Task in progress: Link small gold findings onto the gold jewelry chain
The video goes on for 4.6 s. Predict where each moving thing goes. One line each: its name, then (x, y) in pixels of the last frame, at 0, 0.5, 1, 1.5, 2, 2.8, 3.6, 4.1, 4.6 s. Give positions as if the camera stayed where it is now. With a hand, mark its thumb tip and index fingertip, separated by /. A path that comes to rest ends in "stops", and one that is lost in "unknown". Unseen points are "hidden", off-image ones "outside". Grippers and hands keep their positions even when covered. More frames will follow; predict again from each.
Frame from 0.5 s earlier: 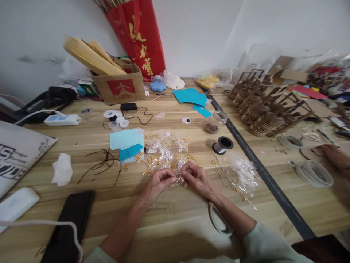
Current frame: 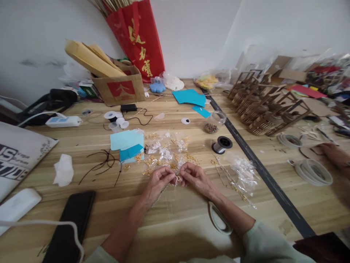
left hand: (177, 175)/(174, 178) (174, 174)/(172, 173) (174, 174)/(172, 174) (174, 175)/(173, 173) (177, 178)/(176, 178) (178, 179)/(178, 176) (178, 179)/(178, 181) (179, 182)/(178, 183) (178, 179)/(175, 183)
right hand: (180, 172)/(182, 175) (182, 170)/(183, 174) (181, 168)/(183, 172) (182, 168)/(183, 172) (181, 168)/(183, 172) (182, 172)/(181, 176) (181, 175)/(181, 177) (180, 178)/(178, 180) (180, 178)/(178, 182)

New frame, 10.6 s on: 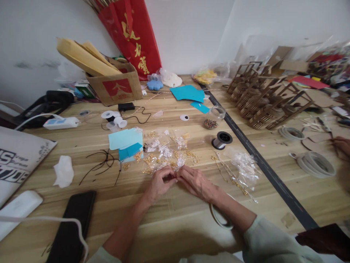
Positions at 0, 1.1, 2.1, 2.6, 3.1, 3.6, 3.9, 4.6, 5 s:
right hand: (179, 179)/(179, 182) (179, 175)/(177, 178) (178, 176)/(179, 179) (178, 178)/(177, 182) (178, 180)/(177, 182) (179, 178)/(179, 181) (179, 177)/(179, 181) (181, 174)/(177, 175) (179, 175)/(177, 177)

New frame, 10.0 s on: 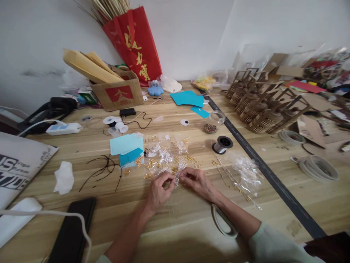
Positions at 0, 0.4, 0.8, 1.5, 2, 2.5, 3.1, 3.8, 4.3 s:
left hand: (173, 179)/(175, 183) (173, 180)/(175, 185) (174, 183)/(176, 188) (174, 182)/(175, 186) (175, 182)/(176, 186) (174, 182)/(177, 187) (175, 181)/(177, 182) (178, 179)/(175, 177) (177, 180)/(175, 170)
right hand: (181, 178)/(181, 182) (181, 178)/(181, 182) (180, 179)/(181, 183) (183, 176)/(186, 178) (178, 184)/(179, 183) (180, 182)/(179, 183) (180, 180)/(180, 183) (180, 175)/(179, 176) (178, 178)/(176, 176)

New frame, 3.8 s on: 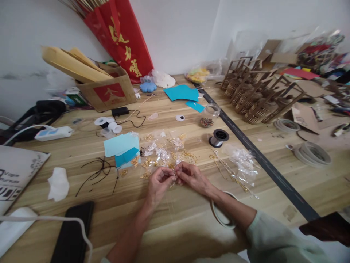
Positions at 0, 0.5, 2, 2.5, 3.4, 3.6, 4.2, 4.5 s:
left hand: (175, 177)/(172, 174) (174, 177)/(172, 167) (176, 180)/(177, 180) (176, 178)/(174, 181) stops
right hand: (176, 172)/(176, 173) (175, 176)/(173, 173) (176, 179)/(178, 181) (177, 178)/(175, 178) (177, 172)/(180, 175) (177, 174)/(179, 177) (176, 178)/(178, 179) (176, 177)/(174, 175)

